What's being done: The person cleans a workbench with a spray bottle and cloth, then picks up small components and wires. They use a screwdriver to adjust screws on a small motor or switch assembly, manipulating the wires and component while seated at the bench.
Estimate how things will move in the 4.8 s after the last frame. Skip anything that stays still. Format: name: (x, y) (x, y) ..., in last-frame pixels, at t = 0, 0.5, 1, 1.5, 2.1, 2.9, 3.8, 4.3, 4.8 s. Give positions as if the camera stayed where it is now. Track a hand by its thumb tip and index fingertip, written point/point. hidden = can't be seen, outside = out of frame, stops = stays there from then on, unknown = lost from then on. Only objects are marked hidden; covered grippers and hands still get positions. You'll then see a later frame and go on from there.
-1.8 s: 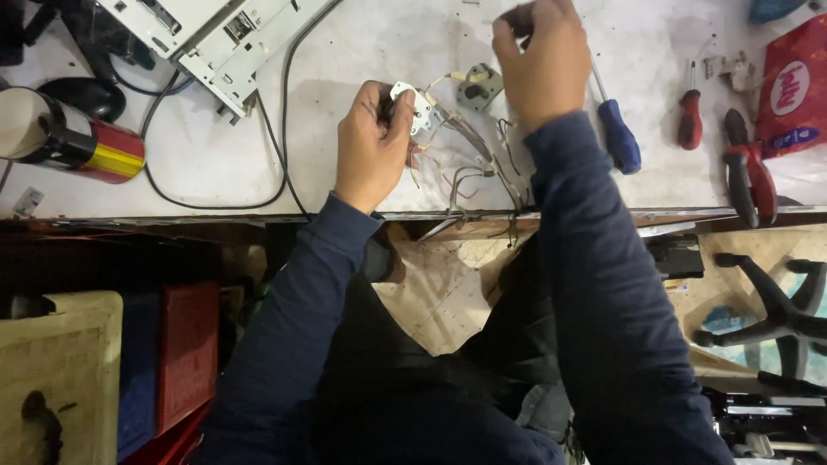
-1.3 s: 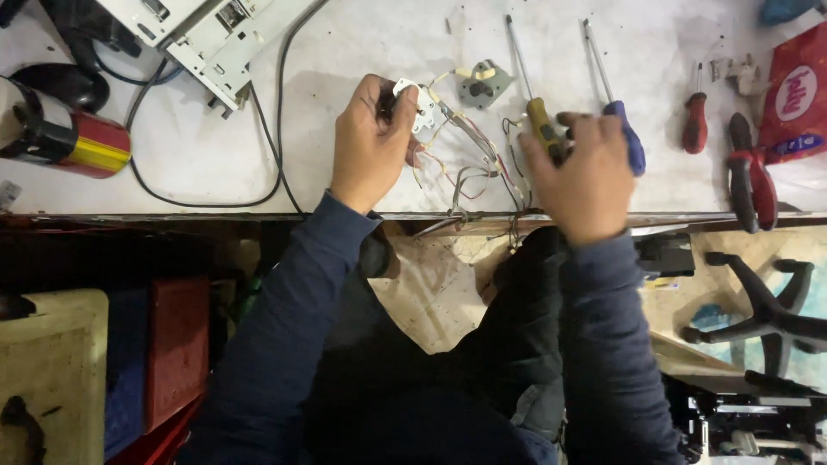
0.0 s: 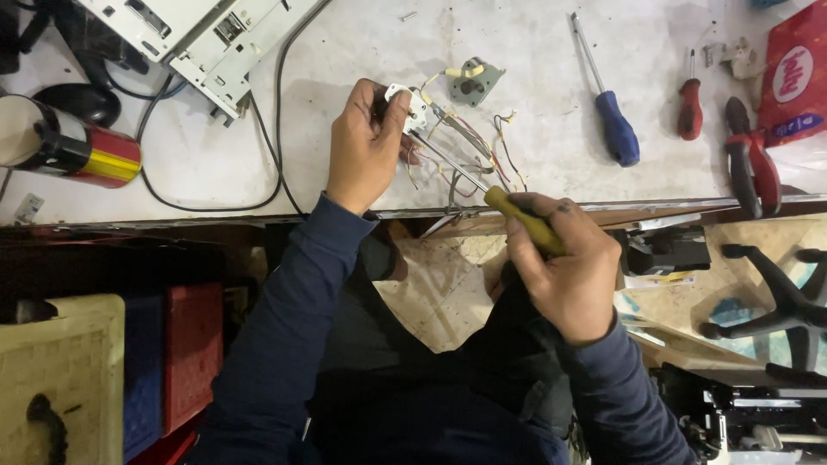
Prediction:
yellow-handled screwdriver: (501, 201) (475, 215) (492, 204) (497, 197) (490, 205) (498, 189) (491, 182) stops
right hand: (513, 222)/(516, 207) (481, 246)/(481, 218) (511, 217)/(499, 203) (492, 227)/(507, 192) (501, 215)/(497, 196) (571, 211)/(564, 178) (550, 206)/(553, 177) (571, 205)/(555, 183) (563, 214)/(560, 187)

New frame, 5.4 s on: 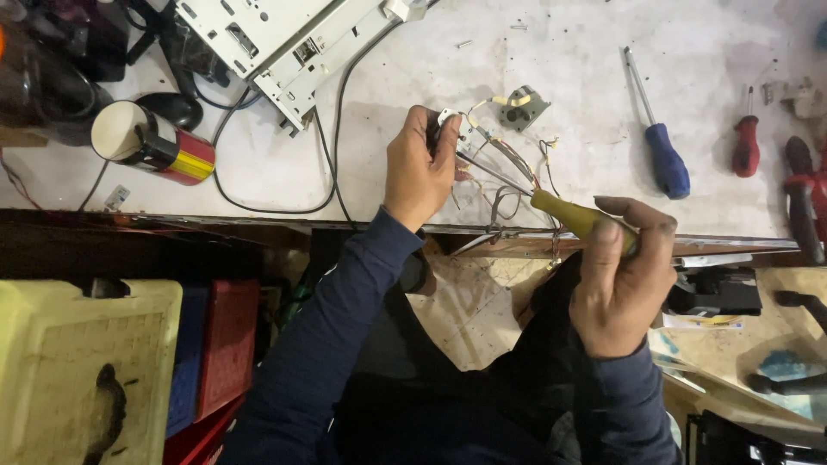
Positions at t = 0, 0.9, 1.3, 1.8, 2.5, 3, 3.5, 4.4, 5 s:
yellow-handled screwdriver: (545, 201) (547, 200) (551, 198) (569, 205) (614, 84) (621, 133) (549, 204) (526, 213) (521, 218)
small motor assembly with metal plate and wires: (448, 130) (446, 131) (450, 128) (451, 129) (452, 130) (452, 127) (457, 134) (465, 137) (465, 143)
left hand: (455, 121)/(439, 141) (455, 123)/(437, 143) (457, 119)/(448, 136) (459, 120)/(450, 135) (459, 122)/(446, 131) (454, 118)/(451, 104) (447, 112)/(460, 98) (456, 126)/(458, 138) (454, 128)/(448, 161)
right hand: (612, 228)/(613, 210) (608, 221)/(616, 196) (591, 226)/(606, 211) (618, 236)/(630, 224) (652, 105)/(662, 93) (677, 174)/(685, 154) (599, 238)/(610, 222) (540, 258)/(560, 217) (543, 258)/(538, 229)

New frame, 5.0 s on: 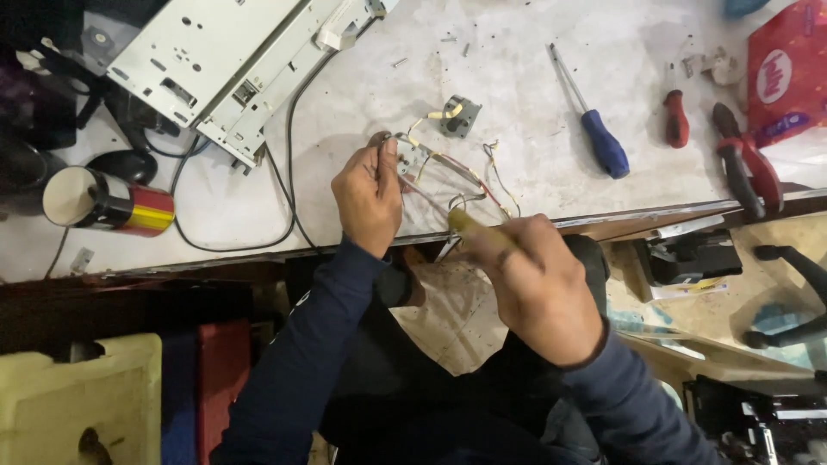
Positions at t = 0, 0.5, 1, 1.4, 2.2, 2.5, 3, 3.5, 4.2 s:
yellow-handled screwdriver: (461, 221) (468, 223) (472, 210) (468, 212) (467, 204) (467, 206) (473, 200) stops
left hand: (389, 145)/(393, 176) (396, 144)/(400, 166) (394, 142)/(399, 149) (393, 141)/(398, 141) (377, 142)/(396, 146) (383, 141)/(397, 149) (376, 143)/(389, 157) stops
right hand: (489, 255)/(476, 229) (500, 264)/(531, 218) (522, 247)/(525, 212) (501, 249)/(525, 209) (510, 233)/(521, 209) (511, 235)/(518, 208) (503, 235)/(529, 196) (517, 225)/(537, 189) (514, 229)/(527, 197)

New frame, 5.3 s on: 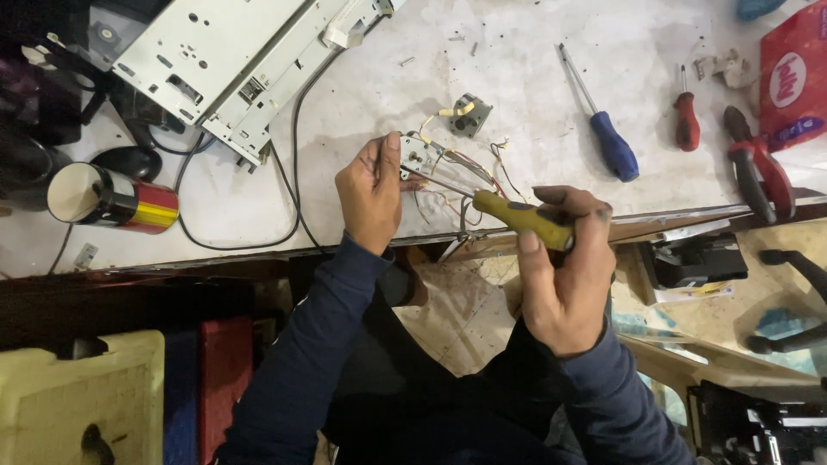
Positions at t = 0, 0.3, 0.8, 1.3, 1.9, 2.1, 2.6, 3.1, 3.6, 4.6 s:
yellow-handled screwdriver: (487, 201) (484, 200) (486, 203) (486, 202) (487, 199) (491, 200) (508, 202) (572, 179) (599, 188) (584, 146)
left hand: (381, 144)/(395, 157) (379, 143)/(395, 156) (379, 144)/(394, 152) (383, 145)/(397, 154) (384, 143)/(401, 151) (378, 144)/(394, 151) (384, 143)/(401, 147) (384, 142)/(386, 129) (434, 147)/(429, 99) (456, 57)/(455, 59)
right hand: (533, 230)/(545, 201) (538, 231)/(553, 198) (529, 223)/(547, 195) (531, 230)/(554, 192) (525, 224)/(547, 201) (532, 225)/(552, 204) (556, 227)/(579, 207) (631, 207)/(654, 197) (666, 215)/(683, 200) (587, 176)/(610, 178)

